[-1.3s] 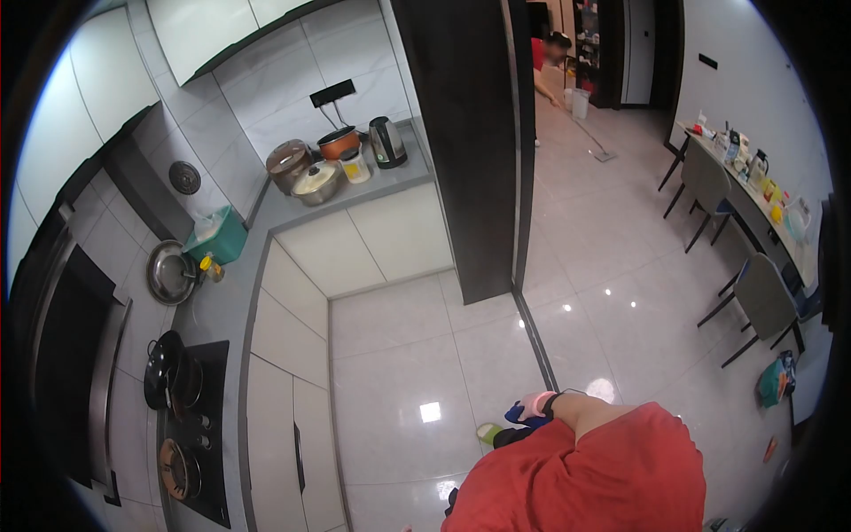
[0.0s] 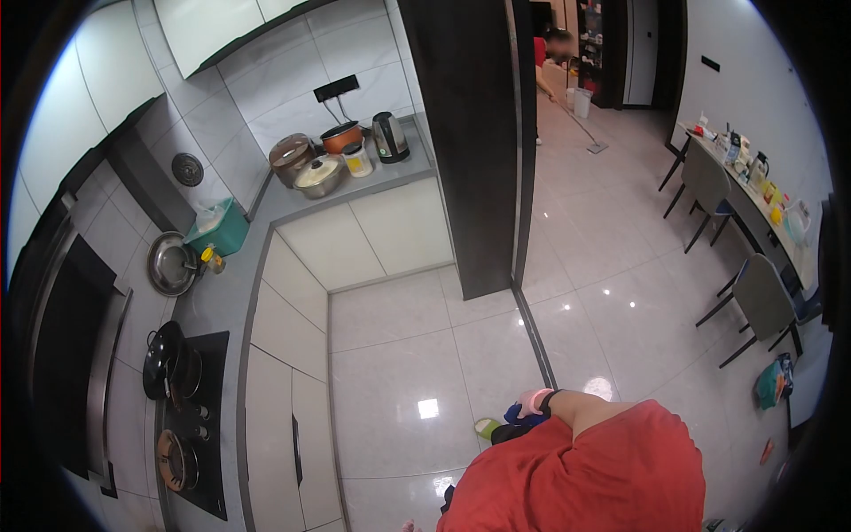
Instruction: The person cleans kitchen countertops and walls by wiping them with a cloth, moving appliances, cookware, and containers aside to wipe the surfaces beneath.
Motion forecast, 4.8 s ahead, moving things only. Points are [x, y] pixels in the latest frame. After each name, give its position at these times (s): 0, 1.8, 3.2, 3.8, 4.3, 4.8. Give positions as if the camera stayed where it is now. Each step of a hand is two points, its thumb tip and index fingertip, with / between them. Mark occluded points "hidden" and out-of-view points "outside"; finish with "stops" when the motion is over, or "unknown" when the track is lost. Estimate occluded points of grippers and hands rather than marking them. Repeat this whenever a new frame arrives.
blue cleaning cloth: [519, 415] [380, 431] [642, 228] [646, 163] [657, 135] [650, 124]
left hand: [413, 522]/[406, 517] [425, 482]/[415, 471] [644, 230]/[643, 231] [648, 166]/[646, 165] [659, 134]/[657, 134] [653, 125]/[649, 128]
right hand: [517, 415]/[521, 406] [375, 414]/[369, 426] [656, 257]/[650, 268] [688, 208]/[685, 216] [665, 136]/[660, 143] [656, 126]/[654, 133]

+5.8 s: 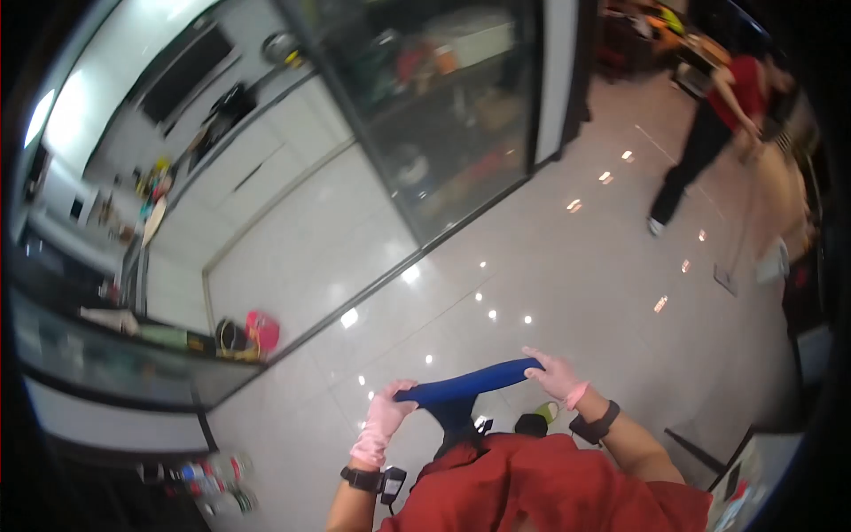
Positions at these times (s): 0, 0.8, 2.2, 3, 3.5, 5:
blue cleaning cloth: [468, 384] [265, 259] hidden [275, 83] [308, 50] [271, 95]
left hand: [413, 401]/[411, 382] [249, 325]/[245, 323] [210, 111]/[214, 105] [230, 127]/[233, 128] [245, 114]/[248, 115] [250, 108]/[251, 111]
right hand: [525, 371]/[521, 355] [255, 277]/[256, 278] [240, 164]/[240, 165] [272, 85]/[272, 86] [312, 40]/[309, 43] [274, 92]/[271, 95]

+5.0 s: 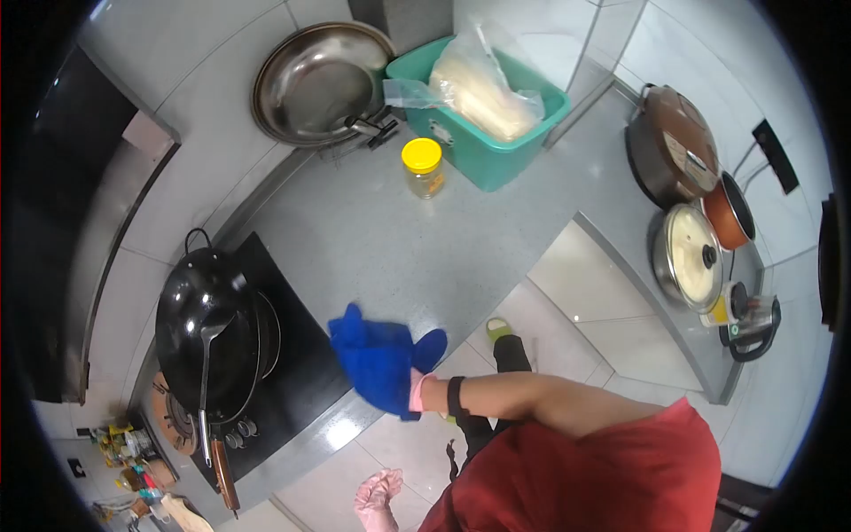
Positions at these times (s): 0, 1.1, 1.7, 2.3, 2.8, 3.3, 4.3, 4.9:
blue cleaning cloth: [380, 359] [620, 324] [559, 413] [546, 393] [531, 370] [580, 213] [577, 203] [577, 203]
steel bowl with glass lid: [689, 257] [689, 257] [689, 257] [689, 257] [689, 257] [689, 257] [694, 275] [657, 287]
left hand: [384, 475]/[386, 470] [442, 383]/[440, 381] [577, 451]/[604, 400] [655, 464]/[650, 438] [613, 378]/[610, 368] [637, 186]/[609, 172] [691, 221]/[686, 223] [641, 254]/[638, 240]
right hand: [389, 350]/[377, 355] [636, 335]/[639, 321] [601, 476]/[593, 467] [664, 436]/[651, 433] [685, 402]/[679, 397] [731, 347]/[712, 342] [728, 302]/[722, 303] [699, 306]/[691, 302]

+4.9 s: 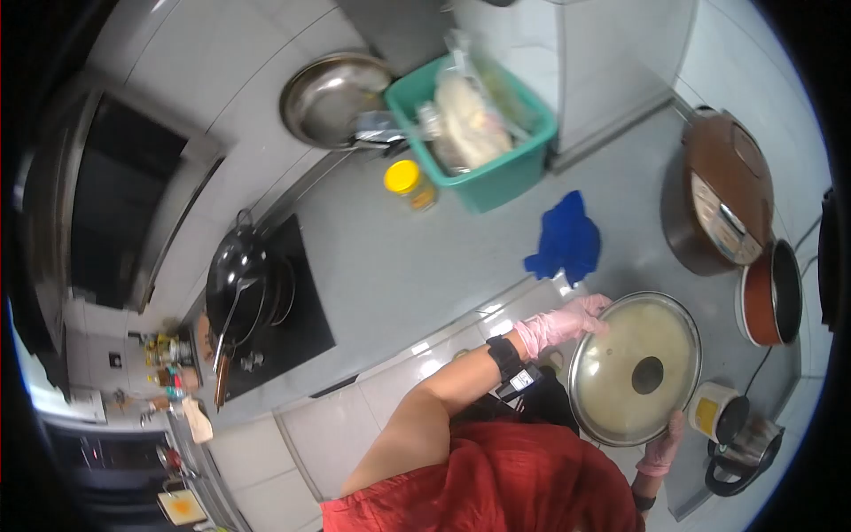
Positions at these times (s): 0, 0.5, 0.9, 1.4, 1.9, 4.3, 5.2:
blue cleaning cloth: [566, 239] [566, 239] [566, 239] [566, 239] [571, 239] outside hidden
steel bowl with glass lid: [634, 368] [438, 342] [357, 310] [339, 268] [348, 265] stops
white jar with black lid: [717, 412] [717, 412] [717, 412] [717, 412] [717, 412] [717, 412] [718, 435]
left hand: [606, 326]/[617, 308] [369, 327]/[384, 300] [310, 312]/[312, 291] [292, 280]/[298, 262] [286, 293]/[305, 283] [653, 458]/[663, 439] [720, 465]/[760, 418]
right hand: [676, 411]/[670, 402] [514, 350]/[507, 340] [402, 294]/[400, 291] [374, 239]/[376, 242] [531, 229]/[549, 210] outside outside/[548, 531]

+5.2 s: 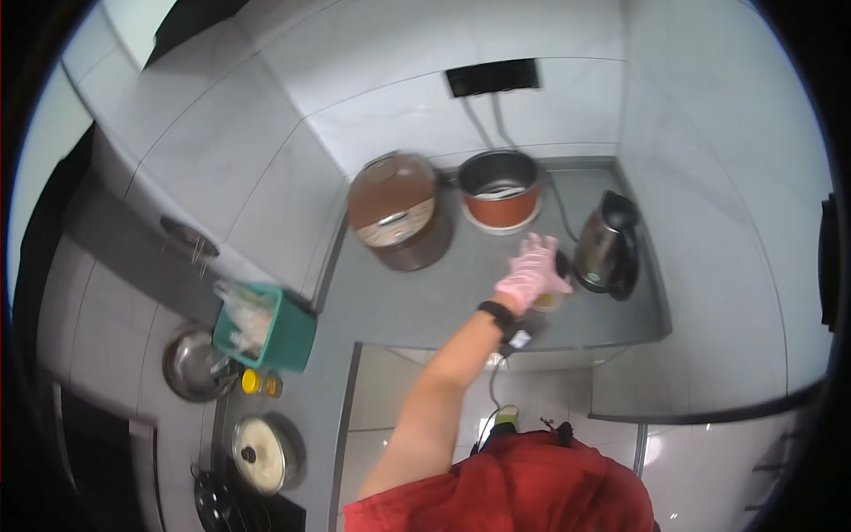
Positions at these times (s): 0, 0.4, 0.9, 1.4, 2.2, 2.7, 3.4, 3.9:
blue cleaning cloth: hidden hidden [601, 456] [598, 450] [619, 422] [634, 400] [569, 186] [599, 172]
white jar with black lid: [549, 283] [508, 287] [343, 287] [336, 288] stops
steel electric kettle: [608, 245] [608, 245] [608, 245] [608, 245] [609, 235] [572, 255] [538, 281] [539, 277]
left hand: [565, 287]/[547, 234] [505, 284]/[490, 251] [341, 274]/[320, 258] [496, 287]/[486, 262] [638, 271]/[627, 272] [577, 296]/[568, 302] [534, 327]/[528, 326] [533, 317]/[528, 317]
right hand: [604, 465]/[609, 463] [599, 438]/[604, 434] [599, 458]/[603, 452] [597, 455]/[603, 444] [615, 490]/[618, 485] [638, 396]/[640, 383] [548, 212]/[544, 201] [592, 183]/[603, 171]

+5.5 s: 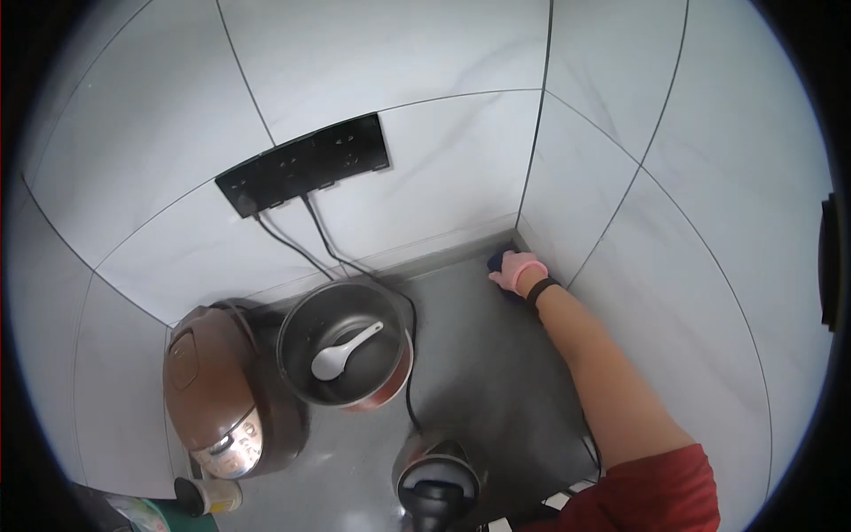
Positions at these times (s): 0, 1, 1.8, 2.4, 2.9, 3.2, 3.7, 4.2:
blue cleaning cloth: [503, 263] [548, 366] [545, 458] [559, 395] [472, 411] [418, 453] [544, 443] [514, 475]
steel electric kettle: [437, 480] [436, 488] [448, 466] [526, 321] stops
orange pot with white rice spoon: [346, 346] [346, 346] [346, 346] [346, 346] [346, 346] [346, 346] [345, 343] [446, 372]
left hand: outside outside [461, 524]/[437, 500] [528, 421]/[511, 388] [390, 526]/[393, 518] [345, 521]/[345, 505] [324, 377]/[311, 377] [413, 420]/[401, 402]
right hand: [490, 275]/[508, 253] [539, 377]/[557, 348] [525, 483]/[525, 451] [546, 413]/[568, 379] [448, 423]/[449, 392] [390, 470]/[381, 442] [527, 460]/[528, 432] [493, 494]/[487, 467]

